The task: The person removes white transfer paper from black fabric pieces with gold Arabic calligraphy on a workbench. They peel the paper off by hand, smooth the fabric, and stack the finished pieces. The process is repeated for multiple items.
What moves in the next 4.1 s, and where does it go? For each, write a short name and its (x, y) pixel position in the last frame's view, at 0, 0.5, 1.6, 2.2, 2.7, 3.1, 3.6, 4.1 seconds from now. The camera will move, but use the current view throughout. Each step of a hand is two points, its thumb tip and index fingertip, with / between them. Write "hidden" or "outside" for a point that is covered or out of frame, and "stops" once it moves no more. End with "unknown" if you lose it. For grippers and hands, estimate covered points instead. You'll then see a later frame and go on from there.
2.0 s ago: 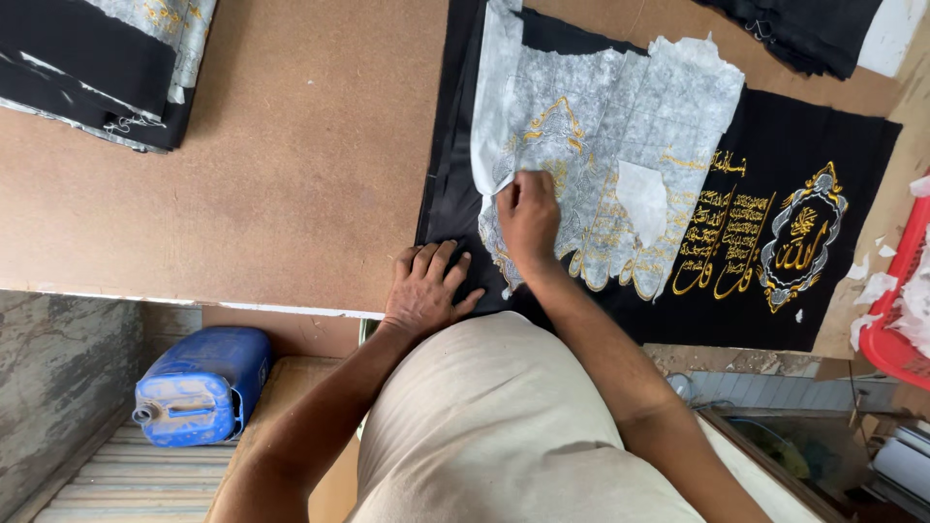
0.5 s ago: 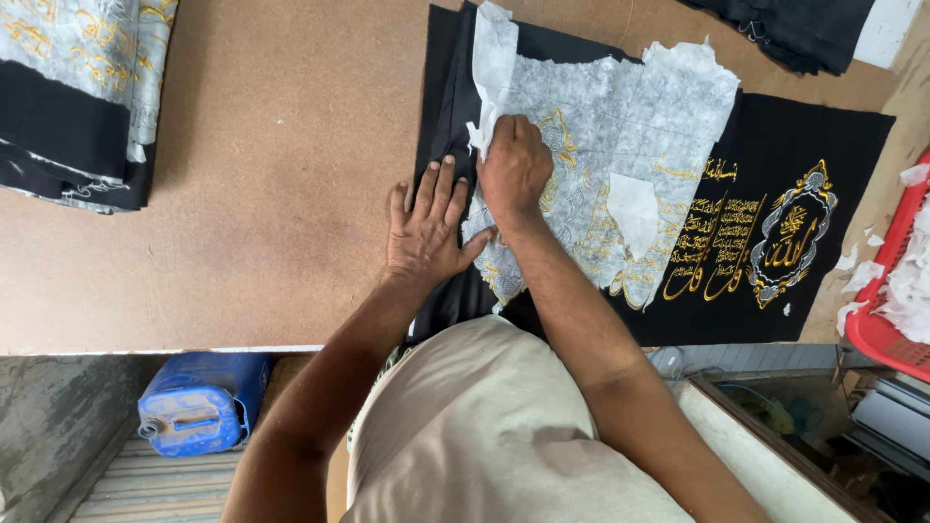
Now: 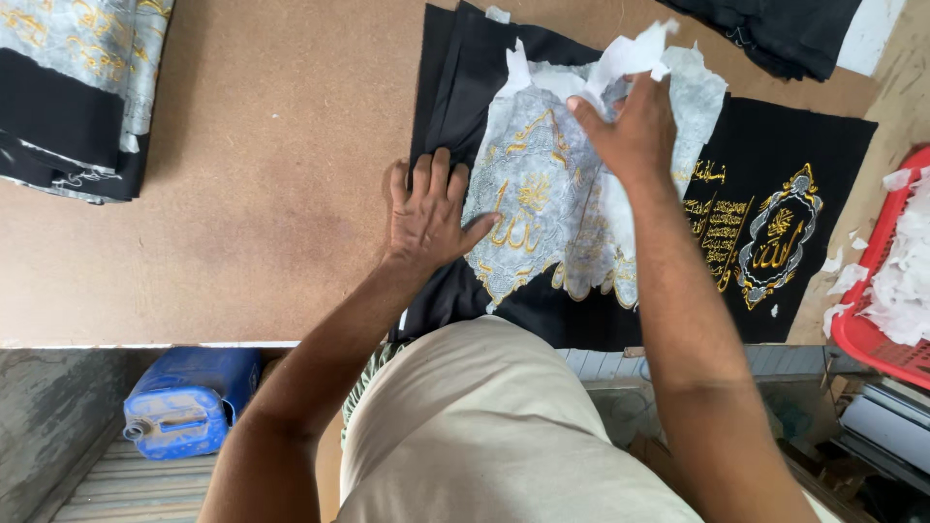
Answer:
white transfer paper sheet: (603, 145) (610, 148) (617, 152) (618, 152) (614, 152) (617, 158) (634, 148) (638, 141)
left hand: (492, 221)/(458, 166) (495, 187)/(461, 104) (495, 193)/(466, 102) (494, 197)/(467, 104) (513, 195)/(473, 104) (508, 195)/(474, 105) (524, 197)/(481, 102) (520, 192)/(481, 100)
right hand: (576, 103)/(621, 89) (481, 145)/(496, 136) (489, 150)/(506, 154) (494, 150)/(503, 151) (596, 107)/(599, 105) (500, 162)/(508, 156) (543, 125)/(570, 73) (529, 65)/(542, 70)

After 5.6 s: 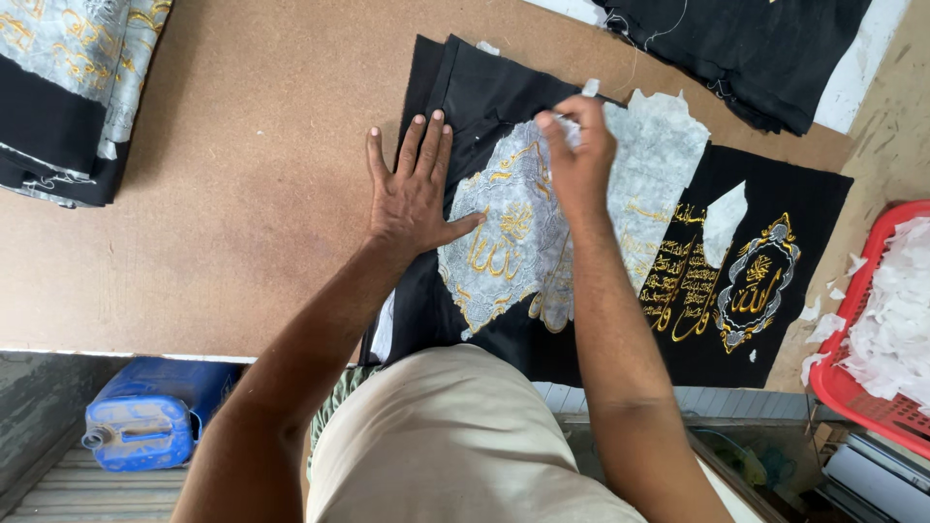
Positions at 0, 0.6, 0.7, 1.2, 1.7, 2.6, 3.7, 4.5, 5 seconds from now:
white transfer paper sheet: (622, 174) (610, 162) (618, 161) (635, 157) (637, 149) (636, 157) (713, 142) (806, 181) (803, 185)
left hand: (484, 219)/(443, 131) (521, 208)/(476, 114) (521, 210)/(477, 115) (530, 187)/(494, 96) (532, 188)/(494, 91) (530, 188)/(489, 91) (527, 185)/(487, 91) (530, 166)/(488, 90) (525, 156)/(489, 90)
right hand: (541, 115)/(560, 106) (628, 103)/(638, 114) (661, 114)/(681, 124) (524, 138)/(539, 128) (625, 156)/(653, 131) (540, 160)/(561, 156) (749, 146)/(753, 153) (732, 205)/(761, 185) (545, 204)/(565, 189)

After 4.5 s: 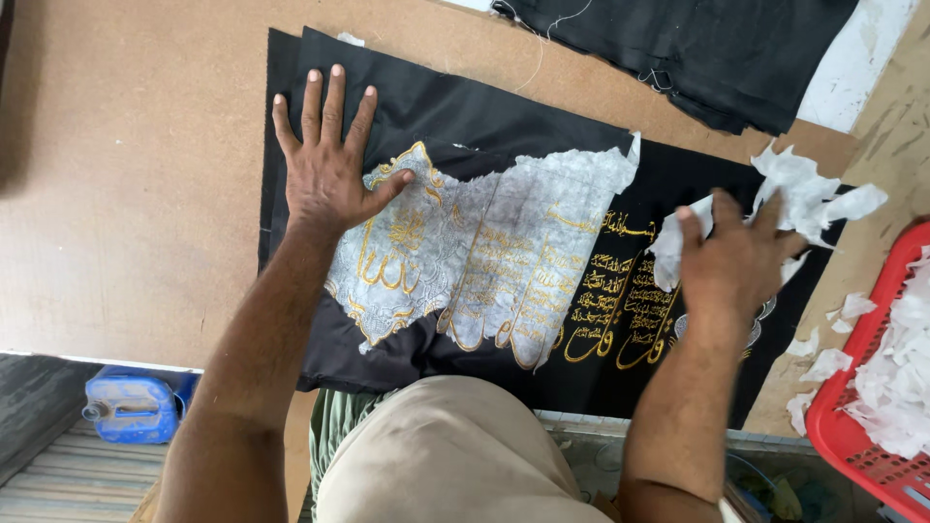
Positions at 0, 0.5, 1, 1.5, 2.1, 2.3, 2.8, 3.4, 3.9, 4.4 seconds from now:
small white paper scrap: (671, 247) (671, 247) (671, 247) (671, 247) (671, 247) (671, 247) (671, 247) (671, 247) (693, 235) hidden
left hand: (415, 174)/(368, 89) (407, 163)/(369, 89) (409, 167)/(367, 89) (407, 164)/(366, 88) (408, 167)/(369, 91) (410, 168)/(371, 88) (408, 163)/(369, 88) (406, 164)/(366, 88) (405, 163)/(367, 88) (430, 160)/(381, 96)
right hand: (682, 222)/(720, 199) (449, 215)/(472, 198) (581, 189)/(623, 177) (724, 206)/(737, 225) (552, 172)/(570, 181) (746, 167)/(757, 187) (552, 222)/(571, 196) (673, 210)/(697, 229) (711, 228)/(725, 237) (791, 224)/(813, 233)

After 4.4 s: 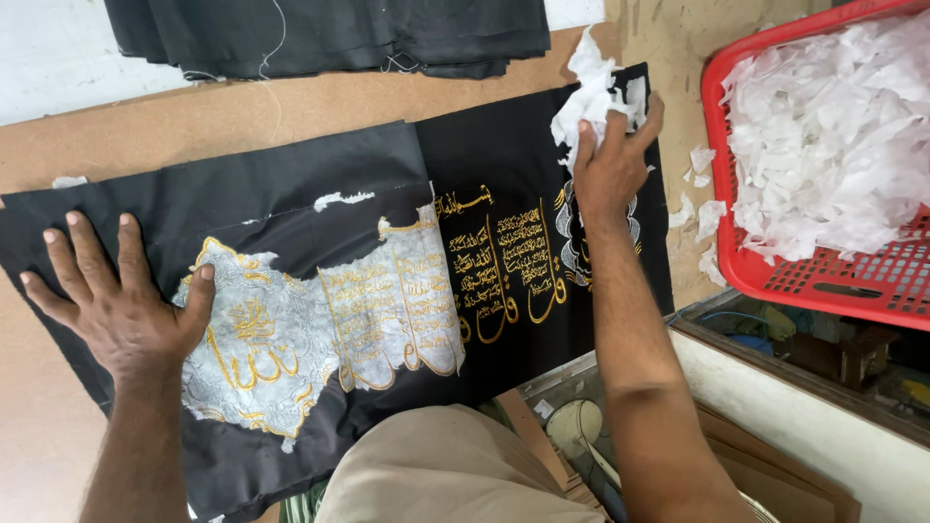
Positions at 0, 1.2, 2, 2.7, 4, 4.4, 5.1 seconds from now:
black fabric piece with gold calligraphy: (276, 305) (276, 305) (309, 323) (485, 249) (553, 239) stops
white transfer paper sheet: hidden (84, 279) (84, 279) (84, 279) (84, 279) (278, 350) (278, 326)
left hand: (202, 263)/(127, 225) (238, 393)/(146, 370) (160, 430)/(140, 412) (189, 459)/(141, 421) (249, 468)/(241, 423) (273, 493)/(237, 431) (276, 460)/(242, 404)
right hand: (589, 131)/(610, 129) (737, 233)/(754, 229) (298, 478)/(307, 430) (581, 364)/(585, 368) (274, 498)/(272, 485) (284, 466)/(285, 466) (378, 394)/(383, 385)

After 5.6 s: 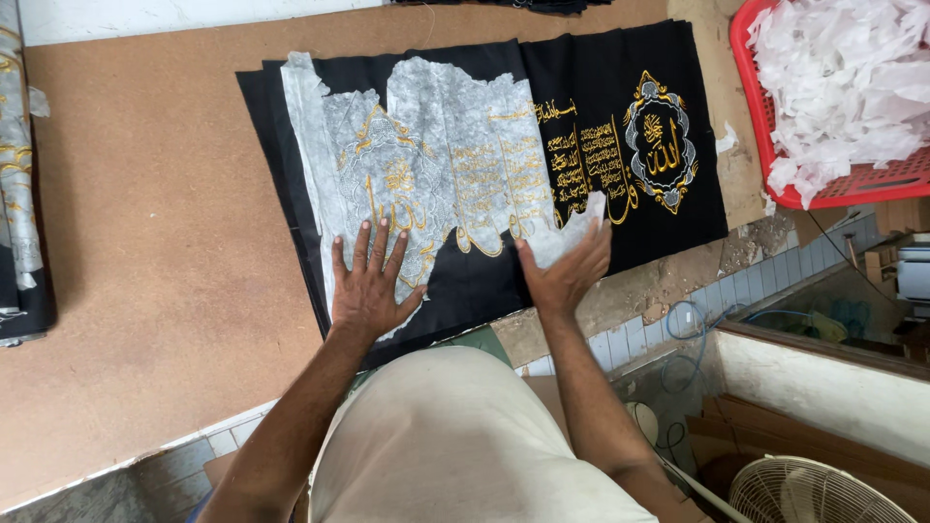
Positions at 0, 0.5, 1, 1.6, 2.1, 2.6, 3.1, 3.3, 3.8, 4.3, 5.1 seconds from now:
white transfer paper sheet: (429, 177) (438, 168) (451, 164) (441, 164) (431, 167) (431, 167) (412, 176) (414, 163) (416, 170) (416, 161) (434, 146)
left hand: (423, 288)/(403, 234) (426, 289)/(405, 234) (441, 265)/(411, 232) (440, 262)/(408, 231) (441, 260)/(409, 230) (398, 260)/(378, 239) (375, 349)/(305, 310) (376, 352)/(304, 307) (362, 337)/(334, 315) (362, 329)/(338, 310) (371, 302)/(329, 261)
right hand: (527, 238)/(595, 216) (617, 214)/(621, 225) (572, 229)/(576, 218) (576, 216)/(576, 214) (897, 136)/(898, 144) (506, 262)/(500, 229) (382, 315)/(374, 304) (375, 261)/(376, 255) (361, 283)/(334, 274) (342, 234)/(356, 202) (361, 169)/(383, 169)

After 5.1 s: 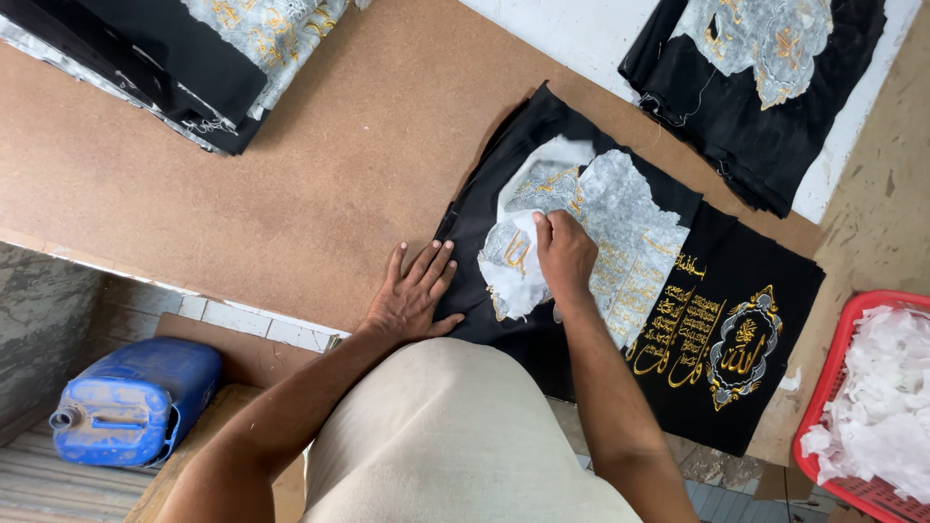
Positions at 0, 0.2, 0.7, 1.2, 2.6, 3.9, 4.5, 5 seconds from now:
left hand: (463, 318)/(452, 261) (474, 299)/(456, 255) (482, 280)/(472, 223) (483, 277)/(473, 222) (487, 310)/(472, 224) (521, 265)/(497, 232) (527, 229)/(497, 144) (530, 229)/(498, 145)
right hand: (534, 215)/(548, 226) (489, 225)/(535, 198) (563, 151)/(572, 168) (582, 133)/(598, 117) (512, 320)/(526, 300) (889, 408)/outside (540, 204)/(581, 153) (623, 143)/(633, 150)

